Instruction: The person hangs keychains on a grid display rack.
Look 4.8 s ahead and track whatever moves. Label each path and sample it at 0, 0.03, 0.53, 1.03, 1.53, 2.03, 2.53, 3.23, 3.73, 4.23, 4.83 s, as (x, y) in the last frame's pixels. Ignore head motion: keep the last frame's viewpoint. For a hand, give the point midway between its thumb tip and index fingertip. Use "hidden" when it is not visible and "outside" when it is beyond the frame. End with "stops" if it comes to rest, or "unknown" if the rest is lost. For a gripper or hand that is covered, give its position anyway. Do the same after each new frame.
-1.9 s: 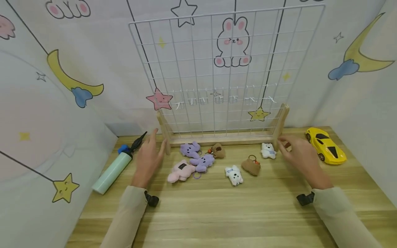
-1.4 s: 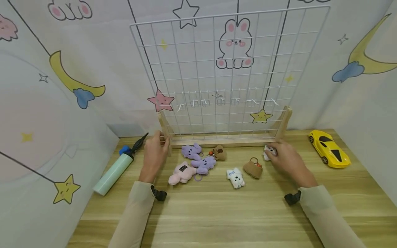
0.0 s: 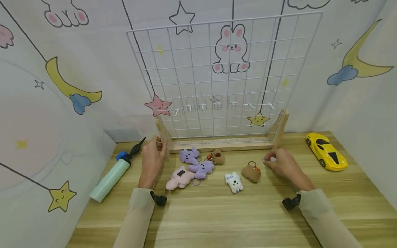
white bear plush keychain: (271, 159) (271, 159) (274, 154) (271, 130) (273, 127) (265, 119) stops
brown plush keychain: (251, 173) (251, 173) (251, 173) (251, 173) (251, 173) (251, 173) (251, 173) (250, 174) (251, 174) (258, 175) (249, 150)
right hand: (260, 160) (259, 159) (262, 142) (268, 118) (273, 113) (274, 115) (252, 151) (252, 165) (252, 167) (253, 167) (248, 141)

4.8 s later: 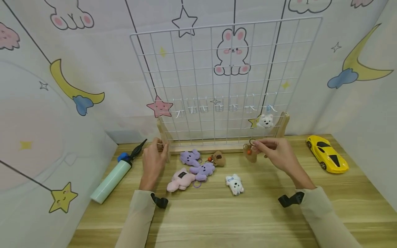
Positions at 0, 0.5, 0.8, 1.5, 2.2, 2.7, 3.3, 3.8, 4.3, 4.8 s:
brown plush keychain: (250, 152) (248, 136) (249, 128) (249, 127) (249, 123) stops
white bear plush keychain: (234, 185) (234, 185) (234, 185) (234, 185) (234, 185) (233, 179) (237, 171) (240, 167) (244, 159) (249, 163)
right hand: (249, 143) (253, 123) (254, 117) (252, 114) (237, 155) (232, 182) (237, 171) (242, 163) (247, 156) (246, 154)

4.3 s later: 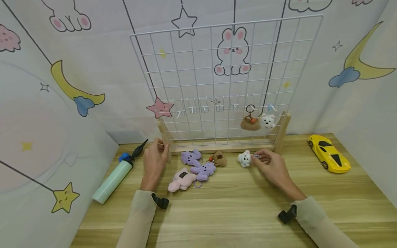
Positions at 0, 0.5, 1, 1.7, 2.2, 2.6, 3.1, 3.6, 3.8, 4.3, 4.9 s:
white bear plush keychain: (245, 159) (250, 163) (249, 157) (241, 147) (238, 138) (237, 139) (235, 130) (236, 128) (236, 127) stops
right hand: (248, 155) (247, 153) (247, 151) (239, 140) (238, 128) (238, 130) (239, 119) (237, 116) (237, 115) (237, 113) (235, 112)

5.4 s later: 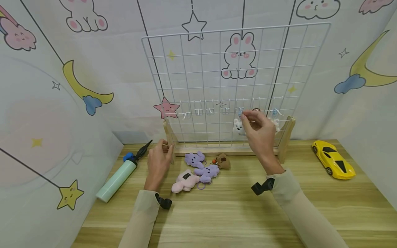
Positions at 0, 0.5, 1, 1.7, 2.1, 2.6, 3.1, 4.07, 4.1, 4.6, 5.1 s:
brown plush keychain: (222, 162) (222, 162) (221, 162) (232, 168) (233, 168) (234, 165) (236, 155) (225, 131) stops
right hand: (238, 115) (236, 129) (218, 157) (221, 168) (223, 171) (221, 167) (228, 144) (229, 112) stops

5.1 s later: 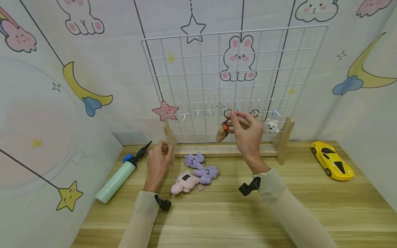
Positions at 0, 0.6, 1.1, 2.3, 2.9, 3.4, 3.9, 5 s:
pink bunny plush keychain: (184, 183) (184, 183) (184, 183) (184, 183) hidden hidden (158, 175) (214, 143)
left hand: (169, 146) (169, 146) (169, 147) (174, 151) (189, 180) (185, 178) (183, 175) (207, 126)
right hand: (227, 113) (236, 122) (277, 126) (281, 136) stops

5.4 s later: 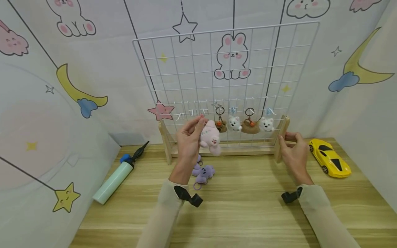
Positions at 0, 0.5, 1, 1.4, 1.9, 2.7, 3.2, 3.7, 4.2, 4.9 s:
pink bunny plush keychain: (210, 137) (214, 133) (211, 130) (207, 129) (204, 127) stops
purple plush keychain: (204, 173) (204, 173) (204, 173) (204, 173) (204, 173) (205, 174) (207, 176) (207, 172) (200, 164) (197, 158)
left hand: (200, 119) (201, 118) (201, 115) (196, 117) (197, 147) (196, 181) (197, 188) (195, 177) (190, 157) (188, 136)

